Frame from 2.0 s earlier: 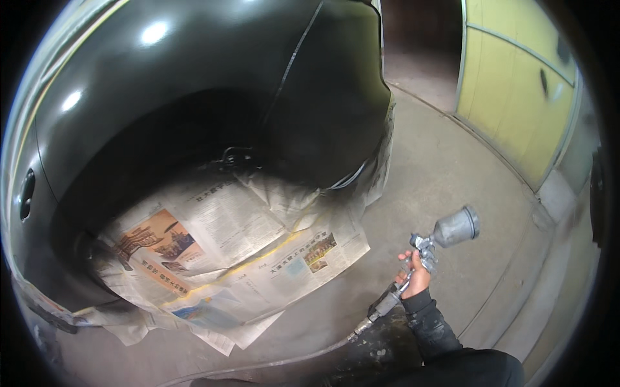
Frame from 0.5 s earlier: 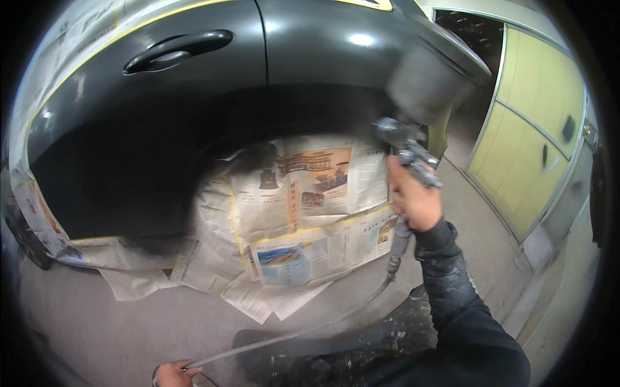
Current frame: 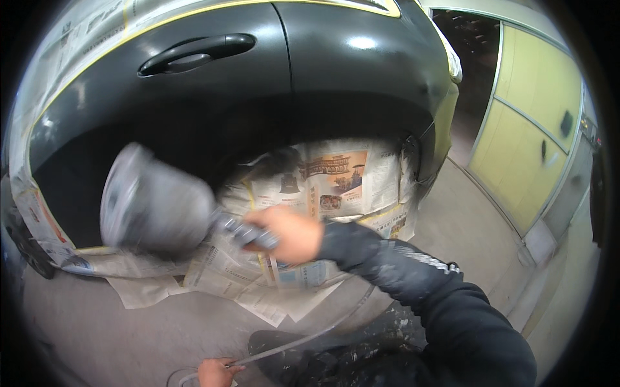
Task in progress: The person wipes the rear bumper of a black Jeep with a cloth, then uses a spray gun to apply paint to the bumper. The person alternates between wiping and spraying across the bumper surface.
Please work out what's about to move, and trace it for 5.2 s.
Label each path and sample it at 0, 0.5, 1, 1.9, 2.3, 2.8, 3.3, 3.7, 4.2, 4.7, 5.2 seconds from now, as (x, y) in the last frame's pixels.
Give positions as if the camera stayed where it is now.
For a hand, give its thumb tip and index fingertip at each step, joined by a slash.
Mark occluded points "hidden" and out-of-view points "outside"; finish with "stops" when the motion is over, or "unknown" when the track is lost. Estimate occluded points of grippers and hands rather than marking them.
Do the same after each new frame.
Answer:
metal spray gun: (215, 223) (489, 210) (224, 226) (254, 105) (481, 106) (467, 197) (484, 176) (440, 58) (484, 112) (475, 218) (488, 213)
grey air hose: (305, 340) (313, 320) (283, 343) (328, 320) (385, 305) (378, 301) (412, 305) (413, 300) (411, 303) (392, 300) (382, 338)
left hand: (237, 368)/(232, 364) (205, 368)/(199, 363) (241, 373)/(231, 367) (219, 372)/(219, 367) (237, 357)/(233, 351) (234, 350)/(227, 343) (247, 346)/(242, 342) (260, 349)/(254, 348) (255, 347)/(253, 343) (257, 337)/(254, 334) (249, 344)/(247, 340)
right hand: (254, 250)/(249, 235) (480, 208)/(475, 213) (267, 245)/(253, 231) (270, 155)/(276, 154) (476, 115)/(474, 125) (463, 198)/(460, 203) (476, 179)/(474, 185) (440, 79)/(441, 100) (482, 121)/(479, 130) (469, 215)/(466, 219) (484, 217)/(477, 221)

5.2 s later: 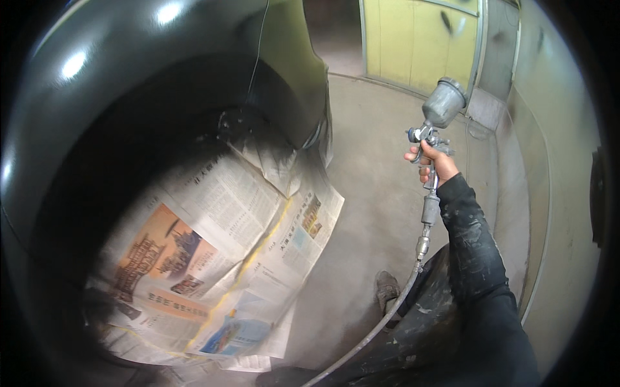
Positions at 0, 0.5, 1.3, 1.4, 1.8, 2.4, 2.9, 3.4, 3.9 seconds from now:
metal spray gun: (428, 134) (432, 99) outside outside (428, 33) hidden (369, 3) (420, 151) (395, 59)
grey air hose: (373, 334) hidden hidden hidden hidden (338, 316) (360, 309) (339, 308) (360, 343)
right hand: (424, 142)/(417, 151) (432, 111)/(423, 125) outside/(316, 3) (381, 10)/(366, 32) (424, 45)/(421, 64) unknown

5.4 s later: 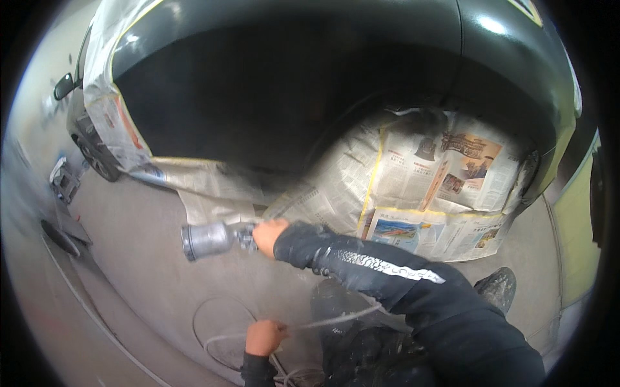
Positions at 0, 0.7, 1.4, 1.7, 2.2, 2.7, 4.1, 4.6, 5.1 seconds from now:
metal spray gun: (240, 235) (285, 209) (445, 134) (518, 158) (438, 151) (562, 226) (581, 278) (582, 197) (568, 238)
grey air hose: (329, 321) (334, 310) (359, 309) (362, 316) (358, 312) (372, 304) (397, 309) (422, 296) (457, 325)
left hand: (291, 334)/(284, 328) (296, 326)/(289, 321) (293, 320)/(288, 312) (285, 317)/(283, 312) (275, 316)/(279, 312) (272, 299)/(269, 292) (303, 274)/(303, 267) (347, 260)/(342, 253) (416, 264)/(401, 257)
right hand: (264, 239)/(264, 238) (322, 226)/(324, 218) (454, 194)/(458, 172) (501, 192)/(503, 182) (441, 197)/(444, 191) (554, 231)/(546, 227) (576, 279)/(570, 275) (577, 209)/(571, 210) (566, 237)/(560, 241)

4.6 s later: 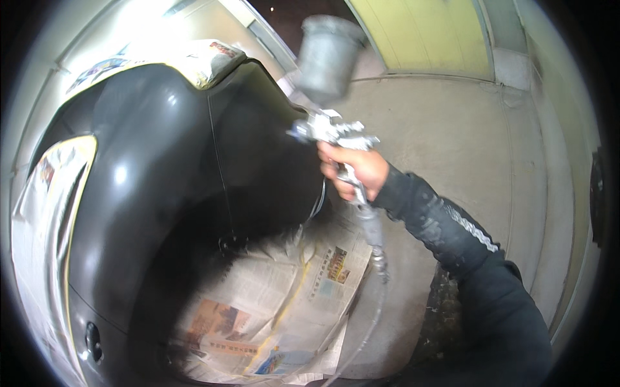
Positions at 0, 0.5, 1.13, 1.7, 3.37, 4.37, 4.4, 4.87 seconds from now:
metal spray gun: (320, 124) (400, 129) (266, 22) (288, 19) (411, 120) (240, 350) (224, 367) (322, 255)
grey air hose: (363, 343) (379, 369) outside (470, 219) (494, 218) outside outside (419, 371)
left hand: outside outside outside (421, 344)/(410, 349) (484, 299)/(481, 312) outside outside outside
right hand: (333, 148)/(331, 165) (394, 139)/(394, 154) (251, 20)/(262, 40) (292, 22)/(303, 27) (422, 133)/(411, 130) (277, 340)/(256, 328) (264, 351)/(243, 338) (346, 278)/(315, 257)

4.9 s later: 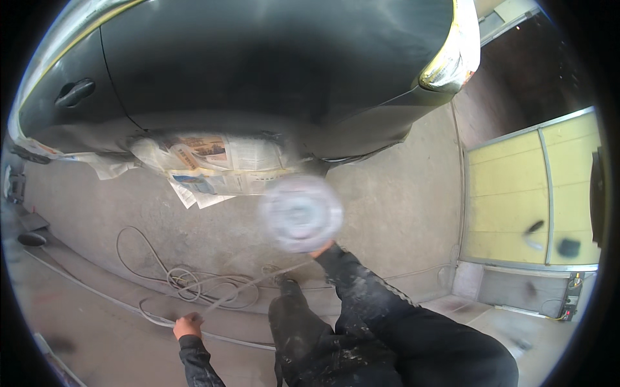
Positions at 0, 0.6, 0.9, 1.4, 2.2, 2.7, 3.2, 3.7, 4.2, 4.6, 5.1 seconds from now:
metal spray gun: (302, 215) (311, 199) (164, 212) (360, 225) (119, 185) (270, 177) (392, 217) (390, 203) (76, 193) (211, 230) (104, 190)
grey air hose: (252, 283) (237, 283) (212, 291) (243, 296) (194, 287) (214, 292) (217, 276) (213, 287) (139, 274) (159, 280) (134, 264)
left hand: (202, 320)/(195, 316) (179, 322)/(172, 316) (185, 322)/(178, 317) (179, 318)/(171, 313) (176, 327)/(169, 325) (159, 335)/(150, 329) (118, 313)/(110, 303) (122, 296)/(116, 288) (103, 292)/(99, 286) (105, 285)/(102, 279) (115, 288)/(113, 285)
right hand: (295, 236)/(300, 213) (293, 229)/(301, 216) (205, 224)/(198, 203) (337, 240)/(338, 237) (152, 205)/(146, 190) (251, 211)/(249, 199) (383, 214)/(375, 216) (367, 213)/(359, 222) (97, 210)/(95, 189) (181, 238)/(187, 229) (116, 209)/(113, 195)

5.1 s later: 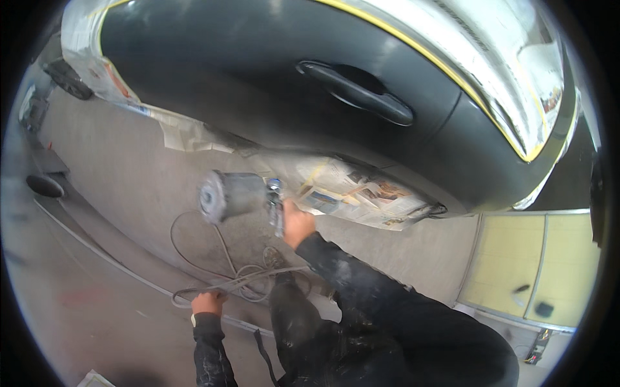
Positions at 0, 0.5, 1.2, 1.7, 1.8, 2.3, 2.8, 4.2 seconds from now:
metal spray gun: (265, 193) (238, 189) (235, 197) (355, 259) (385, 258) (430, 252) (442, 292) hidden
grey air hose: (262, 275) (266, 275) (261, 280) (264, 288) (279, 284) (263, 256) (298, 287) (456, 346)
left hand: (227, 299)/(219, 294) (233, 301)/(227, 303) (235, 302)/(228, 302) (222, 302)/(215, 298) (215, 299)/(207, 294) (181, 274)/(179, 270) (231, 285)/(223, 275) (442, 317)/(441, 316)
right hand: (283, 222)/(287, 206) (258, 209)/(259, 197) (254, 213)/(254, 202) (346, 252)/(349, 245) (367, 254)/(368, 255) (424, 250)/(418, 251) (439, 291)/(433, 289) unknown

